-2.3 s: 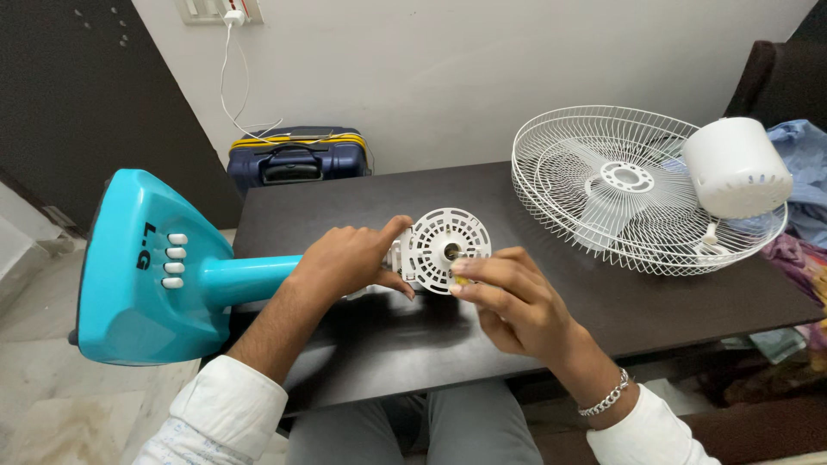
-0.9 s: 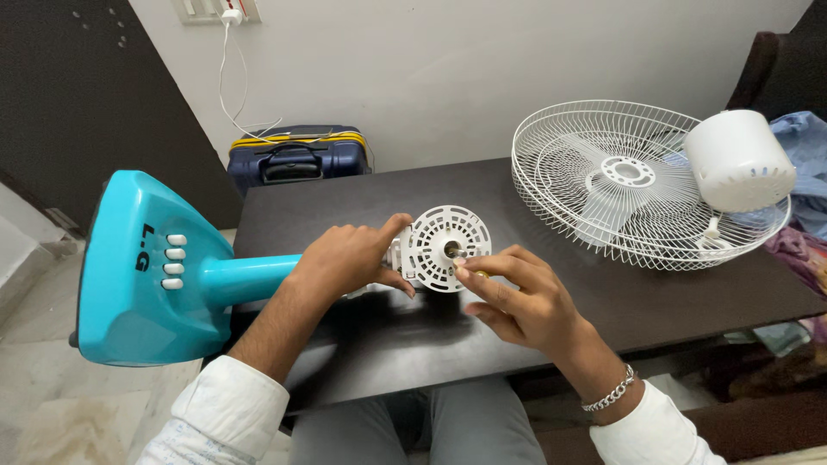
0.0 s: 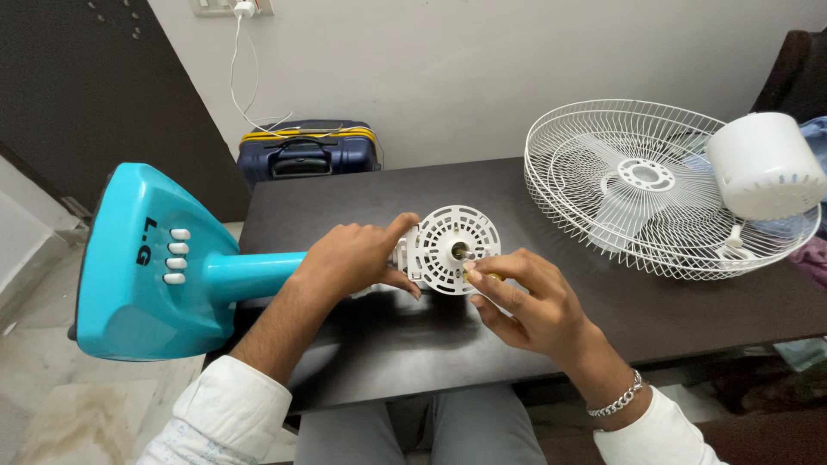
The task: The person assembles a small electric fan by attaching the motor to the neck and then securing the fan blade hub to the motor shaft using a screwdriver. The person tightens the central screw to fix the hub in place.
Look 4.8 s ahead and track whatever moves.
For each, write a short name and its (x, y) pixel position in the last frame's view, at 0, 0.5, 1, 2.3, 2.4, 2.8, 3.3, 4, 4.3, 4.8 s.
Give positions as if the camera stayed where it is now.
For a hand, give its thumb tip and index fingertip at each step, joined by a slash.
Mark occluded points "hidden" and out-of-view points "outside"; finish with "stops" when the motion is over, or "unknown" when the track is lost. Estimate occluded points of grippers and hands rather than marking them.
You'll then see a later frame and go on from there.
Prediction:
right hand: (470, 297)/(470, 272) (472, 295)/(472, 270) (479, 292)/(476, 265) (479, 307)/(472, 289) (478, 306)/(471, 287) (479, 305)/(474, 285) (482, 299)/(477, 281) (481, 286)/(471, 268) (458, 320)/(473, 305) (447, 319)/(452, 293)

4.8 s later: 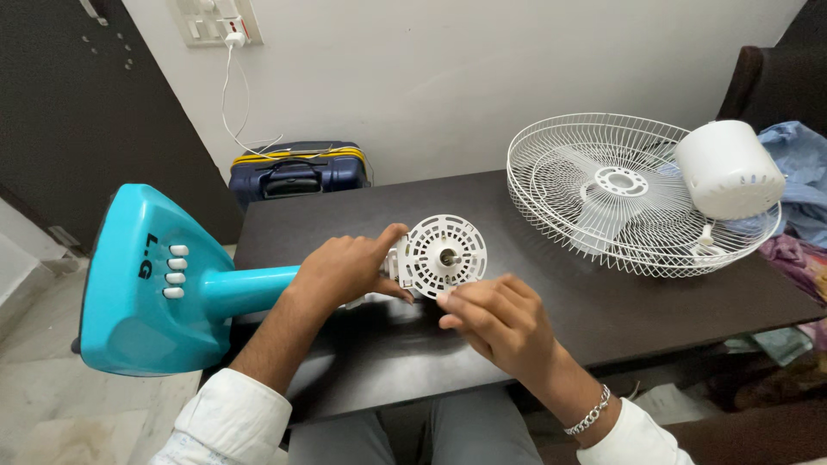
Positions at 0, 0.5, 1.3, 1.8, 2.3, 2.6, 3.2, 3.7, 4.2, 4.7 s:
right hand: (438, 321)/(441, 295) (455, 306)/(455, 270) (454, 300)/(443, 277) (456, 294)/(447, 271) (456, 296)/(443, 273) (455, 298)/(442, 275) (458, 295)/(444, 271) (459, 281)/(453, 249) (456, 295)/(450, 272) (440, 307)/(437, 288)

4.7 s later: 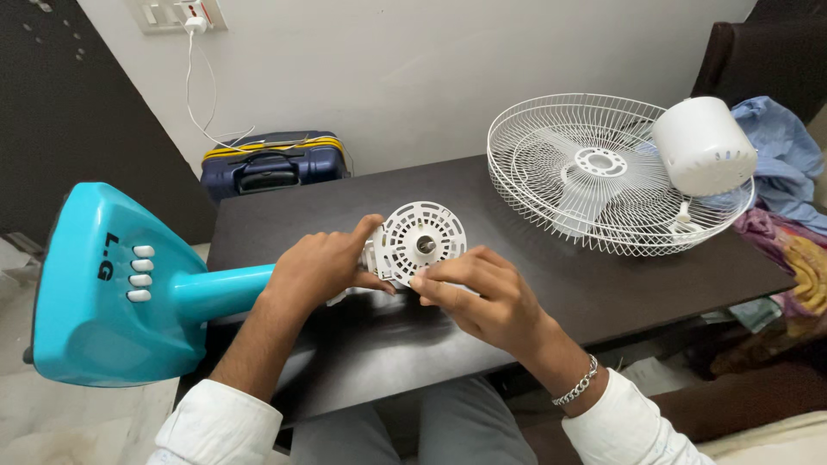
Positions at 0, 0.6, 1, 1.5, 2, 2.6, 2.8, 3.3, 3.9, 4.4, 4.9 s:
right hand: (420, 302)/(415, 283) (414, 298)/(411, 278) (412, 302)/(411, 278) (425, 285)/(425, 258) (425, 289)/(427, 272) (415, 299)/(417, 284) (426, 293)/(422, 270) (429, 291)/(434, 262) (427, 284)/(440, 253) (428, 297)/(427, 287) (431, 283)/(436, 261)

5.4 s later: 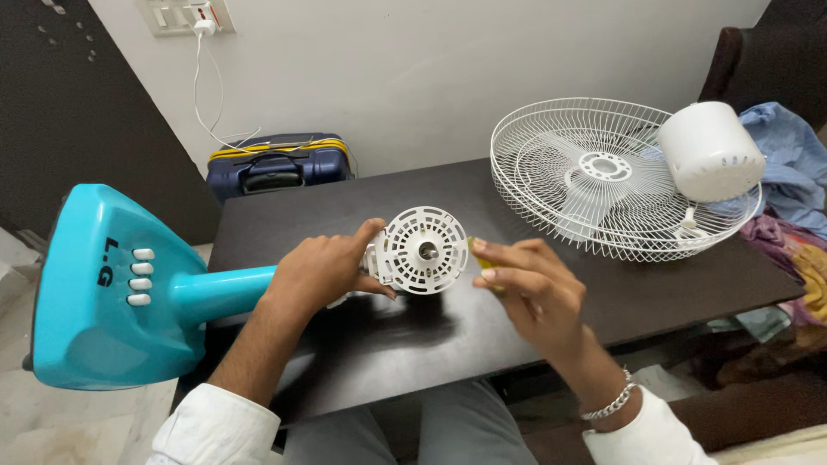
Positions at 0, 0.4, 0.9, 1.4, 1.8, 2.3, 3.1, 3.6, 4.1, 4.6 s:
teal fan body with white motor: (212, 293) (213, 292) (212, 291) (214, 291) (212, 291) (215, 286) (246, 255) (272, 244) (279, 242) (281, 243)
yellow-handled screwdriver: (486, 265) (534, 255) (541, 253) (541, 255) (544, 255) (538, 261) stops
left hand: (396, 300)/(377, 226) (396, 300)/(375, 226) (396, 299)/(375, 224) (397, 299)/(375, 223) (396, 299)/(374, 224) (392, 297)/(380, 225) (395, 279)/(399, 215) (409, 263)/(421, 217) (419, 274)/(415, 217) (354, 261)/(333, 241)
right hand: (479, 278)/(486, 268) (520, 275)/(510, 265) (523, 284)/(520, 266) (519, 283)/(522, 266) (519, 284)/(524, 267) (501, 299)/(508, 256) (459, 264)/(469, 228) (471, 255)/(485, 229) (486, 256)/(492, 224) (553, 236)/(530, 219)

